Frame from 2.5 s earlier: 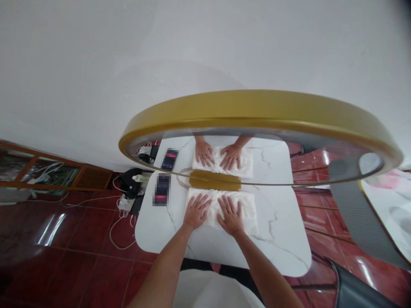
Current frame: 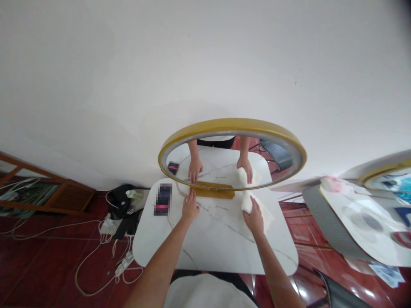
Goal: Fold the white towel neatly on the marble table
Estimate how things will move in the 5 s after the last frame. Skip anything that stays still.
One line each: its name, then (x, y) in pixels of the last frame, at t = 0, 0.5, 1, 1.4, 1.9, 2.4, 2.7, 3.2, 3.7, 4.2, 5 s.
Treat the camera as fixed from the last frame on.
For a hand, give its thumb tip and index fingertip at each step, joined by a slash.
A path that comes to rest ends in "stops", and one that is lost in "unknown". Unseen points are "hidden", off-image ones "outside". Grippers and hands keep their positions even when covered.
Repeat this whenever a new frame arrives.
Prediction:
white towel: (256, 212) (234, 211) (225, 214) (212, 207) (241, 209) (214, 206) (232, 207) (243, 209) (245, 210) (243, 208) (214, 207)
left hand: (196, 206)/(195, 191) (195, 204)/(196, 191) (194, 204)/(195, 191) (192, 202)/(196, 190) (190, 204)/(195, 191) (192, 204)/(196, 191) (191, 206)/(195, 191) (194, 205)/(196, 191) (205, 206)/(208, 193) (204, 206)/(208, 193) (205, 203)/(205, 194)
right hand: (246, 210)/(251, 197) (220, 206)/(222, 194) (212, 220)/(210, 204) (201, 216)/(197, 200) (233, 219)/(228, 201) (203, 214)/(198, 199) (226, 216)/(219, 200) (236, 216)/(231, 200) (235, 216)/(232, 199) (237, 213)/(235, 199) (202, 218)/(203, 201)

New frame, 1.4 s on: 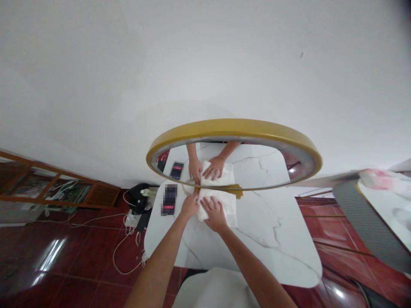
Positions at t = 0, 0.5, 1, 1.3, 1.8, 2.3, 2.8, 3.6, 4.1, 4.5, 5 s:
white towel: (217, 208) (249, 211) (219, 207) (240, 209) (251, 211) (254, 213) (252, 210) (219, 209) (203, 210) (198, 210) (198, 209)
left hand: (197, 203)/(201, 190) (195, 204)/(200, 191) (197, 204)/(201, 191) (196, 206)/(200, 191) (199, 206)/(200, 191) (210, 207)/(214, 193) (209, 207)/(213, 193) (209, 204)/(209, 195) (209, 205)/(205, 193) (203, 203)/(200, 191) (205, 207)/(204, 193)
right hand: (206, 217)/(202, 201) (241, 221)/(234, 202) (208, 215)/(203, 200) (233, 218)/(224, 201) (244, 218)/(238, 200) (243, 218)/(239, 200) (245, 215)/(243, 200) (207, 220)/(208, 201) (224, 209)/(222, 197) (225, 210)/(224, 196) (226, 211)/(224, 196)

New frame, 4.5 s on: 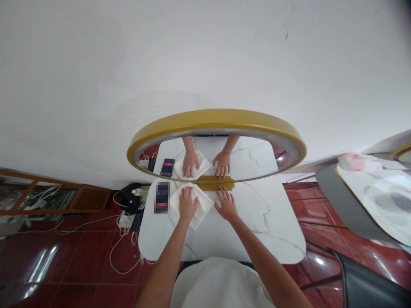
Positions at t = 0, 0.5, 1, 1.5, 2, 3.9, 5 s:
white towel: (191, 205) (191, 205) (189, 204) (194, 205) (196, 207) hidden (231, 148)
left hand: (196, 199)/(192, 187) (198, 202)/(196, 188) (195, 196)/(192, 184) (198, 201)/(196, 187) (201, 204)/(197, 191) (161, 139)/(157, 108) (163, 132)/(170, 114)

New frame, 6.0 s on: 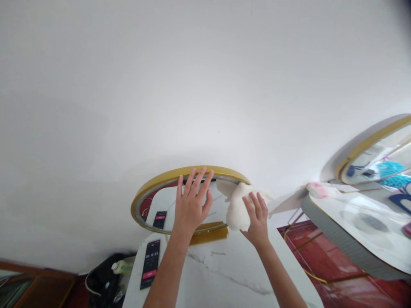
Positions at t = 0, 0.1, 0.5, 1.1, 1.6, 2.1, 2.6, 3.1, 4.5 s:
white towel: (245, 208) (246, 212) (248, 220) (243, 226) (243, 226) (225, 248) (198, 256) (158, 240) (178, 244)
left hand: (208, 191)/(212, 173) (209, 190)/(214, 172) (208, 190)/(212, 173) (218, 224)/(224, 216) (202, 237)/(200, 233) (182, 239)/(181, 233) (167, 244)/(167, 235) (143, 237)/(149, 230) (127, 229)/(131, 217)
right hand: (239, 217)/(245, 199) (239, 221)/(243, 204) (245, 229)/(246, 214) (244, 239)/(239, 218) (242, 238)/(237, 218) (222, 252)/(221, 230) (198, 260)/(195, 235) (161, 254)/(143, 236) (172, 253)/(159, 241)

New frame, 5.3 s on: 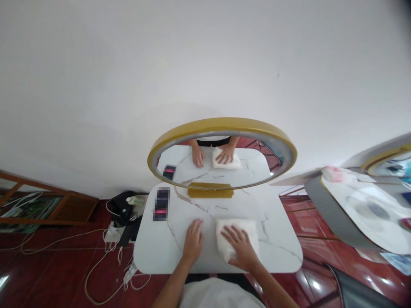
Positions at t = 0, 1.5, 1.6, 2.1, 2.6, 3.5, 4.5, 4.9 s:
white towel: (237, 240) (224, 239) (228, 248) (227, 218) (235, 241) (211, 216) (216, 221) (222, 230)
left hand: (200, 235)/(203, 222) (193, 235)/(197, 221) (193, 235)/(197, 221) (194, 234)/(197, 221) (194, 234)/(198, 221) (187, 230)/(184, 218) stops
right hand: (234, 260)/(223, 233) (214, 258)/(208, 232) (217, 269)/(210, 241) (216, 231)/(213, 211) (226, 256)/(220, 231) (199, 230)/(198, 210) (206, 235)/(203, 214) (211, 244)/(208, 221)

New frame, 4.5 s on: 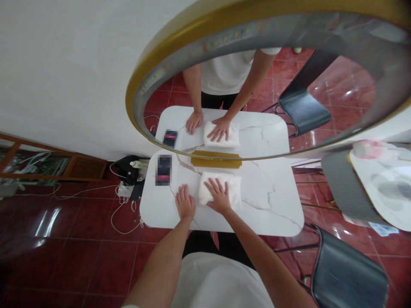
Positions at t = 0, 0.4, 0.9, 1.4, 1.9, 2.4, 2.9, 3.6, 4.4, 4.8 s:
white towel: (220, 190) (225, 198) (230, 212) (234, 187) (245, 217) (242, 188) (251, 215) (259, 204) (268, 192) (268, 179)
right hand: (208, 201)/(206, 183) (213, 209)/(211, 190) (220, 224)/(214, 205) (222, 196)/(221, 178) (235, 230)/(228, 210) (227, 196)/(230, 178) (239, 225)/(235, 204) unknown

